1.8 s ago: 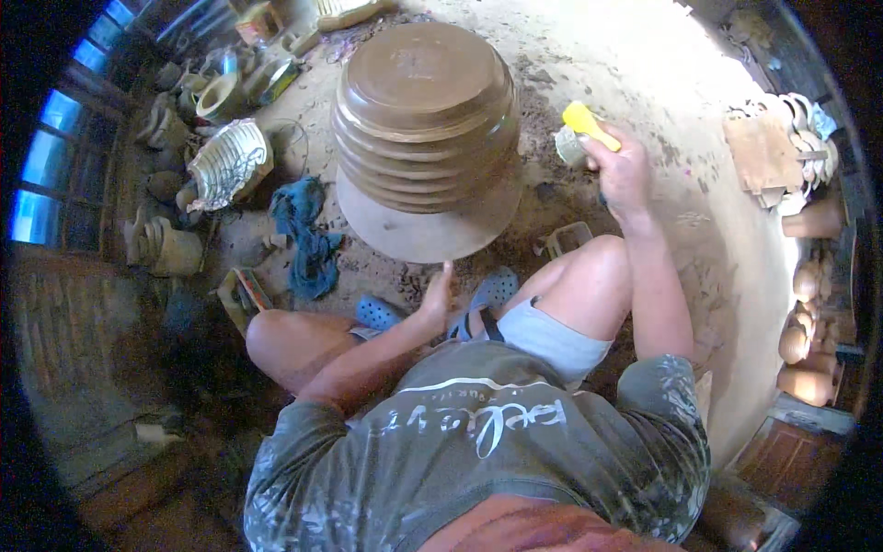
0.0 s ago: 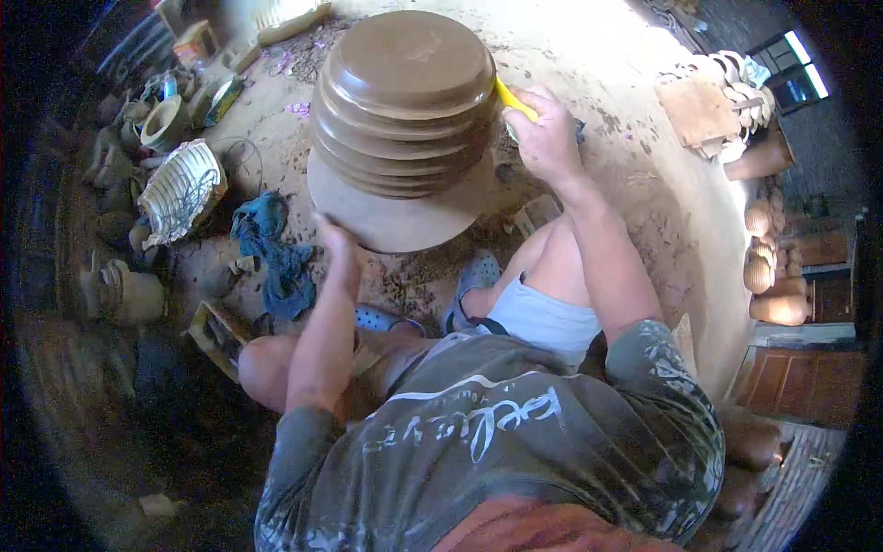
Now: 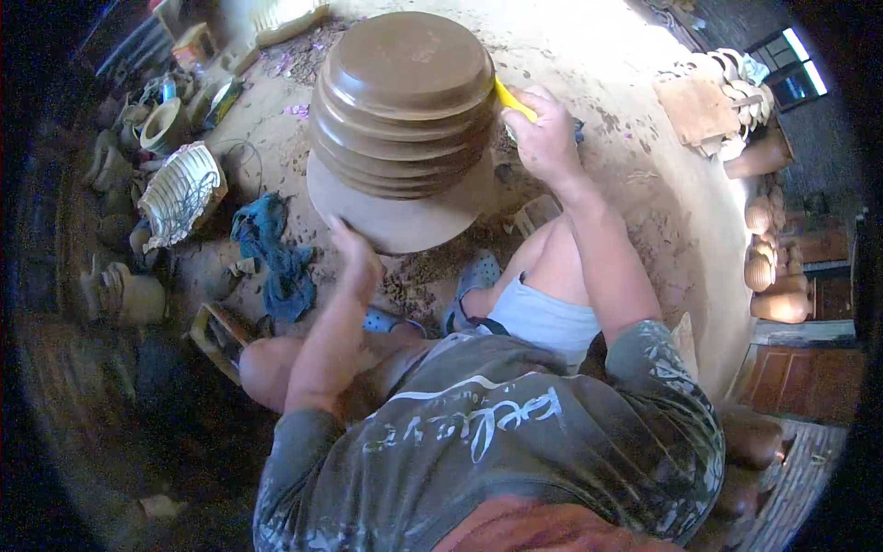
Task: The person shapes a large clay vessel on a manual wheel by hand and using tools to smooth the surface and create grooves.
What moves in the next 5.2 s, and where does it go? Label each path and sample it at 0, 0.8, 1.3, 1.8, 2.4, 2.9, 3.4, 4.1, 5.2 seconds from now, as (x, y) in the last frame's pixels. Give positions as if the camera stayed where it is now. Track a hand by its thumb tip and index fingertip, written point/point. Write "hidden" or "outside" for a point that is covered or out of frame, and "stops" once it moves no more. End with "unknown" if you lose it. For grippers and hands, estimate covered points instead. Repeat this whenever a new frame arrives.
yellow plastic scraper: (513, 99) (518, 96) (521, 101) (524, 101) (533, 109) (514, 105) (513, 112) (514, 120) (513, 125)
left hand: (341, 219)/(359, 216) (361, 232)/(379, 225) (361, 227)/(384, 220) (348, 220)/(367, 215) (338, 222)/(352, 216) (350, 230)/(360, 227) (366, 234)/(372, 234) (361, 236)/(376, 232) (329, 219)/(344, 215)
right hand: (508, 110)/(506, 95) (512, 107)/(510, 90) (516, 112)/(512, 94) (514, 113)/(509, 97) (528, 120)/(526, 104) (511, 115)/(505, 103) (513, 123)/(506, 106) (512, 127)/(507, 113) (512, 133)/(504, 115)

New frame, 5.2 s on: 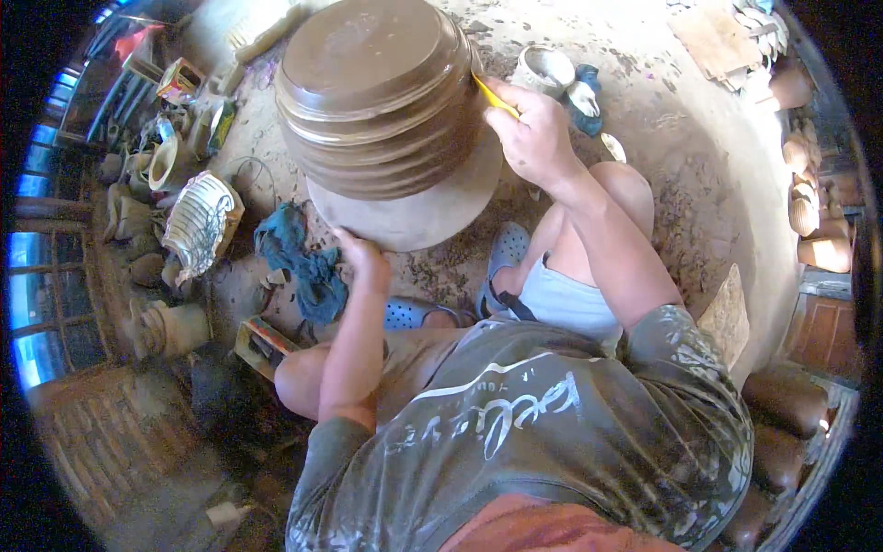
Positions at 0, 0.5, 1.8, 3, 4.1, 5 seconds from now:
large grooved clay vessel: (379, 97) (368, 100) (399, 101) (374, 101) (367, 103) (365, 109)
yellow plastic scraper: (495, 98) (481, 101) (501, 80) (495, 97) (489, 109) (490, 113)
left hand: (336, 227)/(354, 217) (336, 221)/(351, 211) (426, 236)/(440, 235) (330, 226)/(348, 213) (384, 237)/(396, 232) (353, 232)/(369, 223)
right hand: (495, 108)/(483, 88) (485, 110)/(471, 84) (495, 95)/(487, 66) (495, 108)/(484, 84) (493, 119)/(478, 91) (495, 125)/(481, 97)

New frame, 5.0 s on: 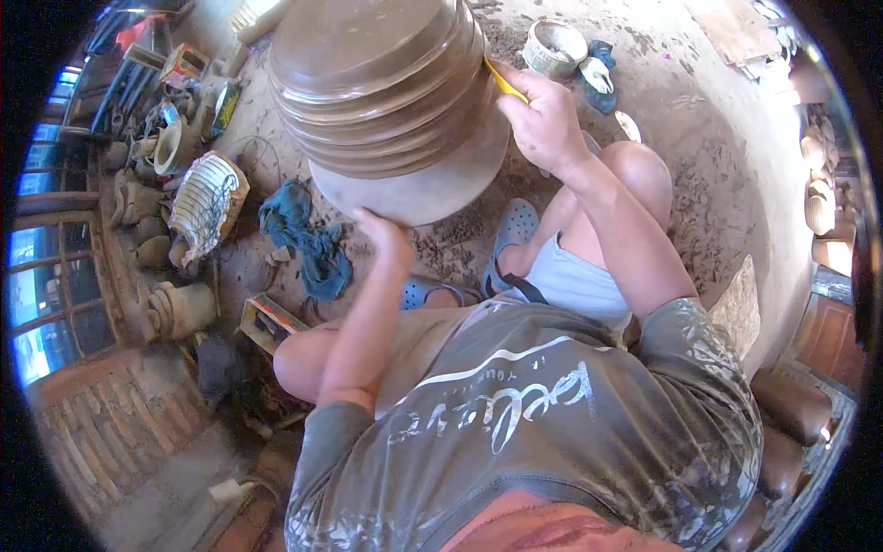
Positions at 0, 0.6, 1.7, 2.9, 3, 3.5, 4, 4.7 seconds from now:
left hand: (364, 202)/(381, 193) (412, 216)/(427, 215) (350, 204)/(370, 196) (360, 205)/(374, 200) (412, 216)/(424, 216) (400, 209)/(407, 208) (387, 207)/(398, 205) (384, 212)/(399, 208)

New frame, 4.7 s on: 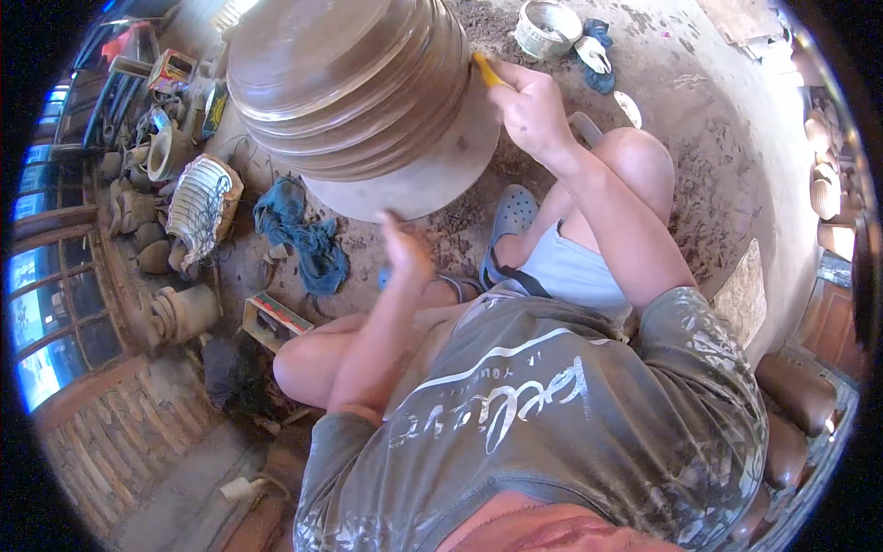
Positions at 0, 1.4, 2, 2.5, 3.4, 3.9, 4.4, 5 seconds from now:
yellow plastic scraper: (487, 70) (480, 84) (481, 79) (479, 87) (478, 81) (482, 90) (479, 90) (472, 100)
left hand: (376, 209)/(393, 202) (416, 211)/(434, 209) (388, 208)/(414, 197) (383, 201)/(405, 193) (369, 205)/(389, 201) (396, 202)/(415, 199) (393, 207)/(416, 201) (330, 201)/(354, 188)
right hand: (492, 88)/(478, 57) (485, 99)/(470, 73) (482, 94)/(470, 66) (480, 101)/(469, 70) (477, 98)/(463, 70) (483, 107)/(469, 83) (481, 111)/(467, 85) (479, 117)/(464, 87)

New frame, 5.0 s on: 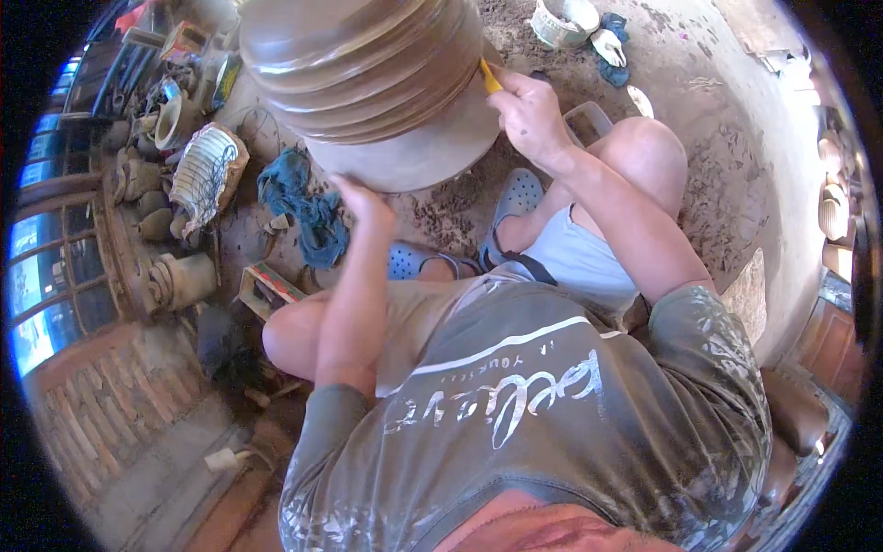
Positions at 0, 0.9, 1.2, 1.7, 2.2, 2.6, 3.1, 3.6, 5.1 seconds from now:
large grooved clay vessel: (362, 55) (402, 16) (389, 13) (378, 30) (350, 50) (315, 83) (303, 96) (305, 78) (385, 46)
round pottery wheel: (403, 150) (421, 120) (411, 117) (405, 130) (429, 127) (429, 117) (427, 115) (427, 111) (456, 119)
yellow plastic scraper: (490, 77) (502, 66) (501, 71) (572, 50) (615, 221) stops
small dark smoothing pad: hidden hidden hidden hidden (542, 80) (542, 80) (533, 83) (539, 78) (628, 358)
left hand: (339, 172)/(363, 161) (351, 154)/(334, 157) (379, 154)/(348, 162) (398, 168)/(348, 160) (405, 209)/(364, 168) (406, 233)/(375, 177) (454, 257)/(432, 195) (427, 230)/(407, 188) (468, 219)/(471, 176)
right hand: (495, 94)/(483, 64) (502, 78)/(491, 68) (499, 81)/(488, 69) (579, 75)/(567, 48) (626, 224)/(629, 218) (617, 149)/(616, 148) (540, 84)/(537, 80) (545, 87)/(541, 83) (634, 352)/(629, 352)

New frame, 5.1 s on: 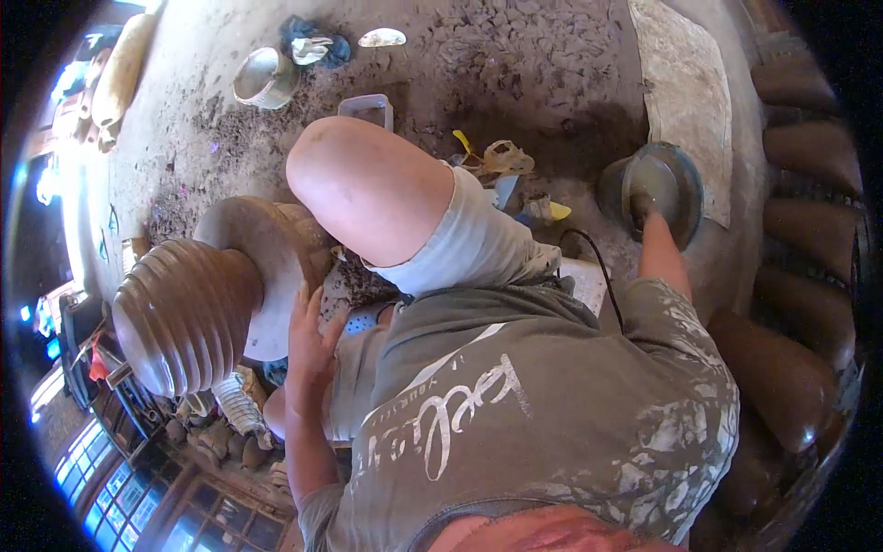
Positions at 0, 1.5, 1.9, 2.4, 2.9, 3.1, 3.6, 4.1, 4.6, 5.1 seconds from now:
large grooved clay vessel: (186, 315) (190, 313) (184, 289) (185, 297) (186, 306) (185, 303) (186, 305) (181, 315) (185, 304) (188, 304)
round pottery wheel: (262, 276) (268, 290) (267, 250) (267, 258) (268, 267) (267, 265) (269, 267) (264, 276) (266, 266) (267, 268)
small dark smoothing pad: (640, 207) hidden (661, 206) (649, 214) (650, 205) (643, 208) (643, 203) (643, 199) (651, 198) (660, 198)
left hand: (340, 313)/(316, 282) (360, 292)/(331, 264) (350, 306)/(328, 277) unknown
right hand: (643, 193)/(641, 196) (660, 172)/(660, 178) (658, 195)/(656, 194) (641, 202)/(646, 200) (644, 197)/(647, 190) (637, 204)/(638, 198) (644, 204)/(642, 203) (651, 193)/(649, 189) (645, 200)/(649, 201) (656, 192)/(659, 197)

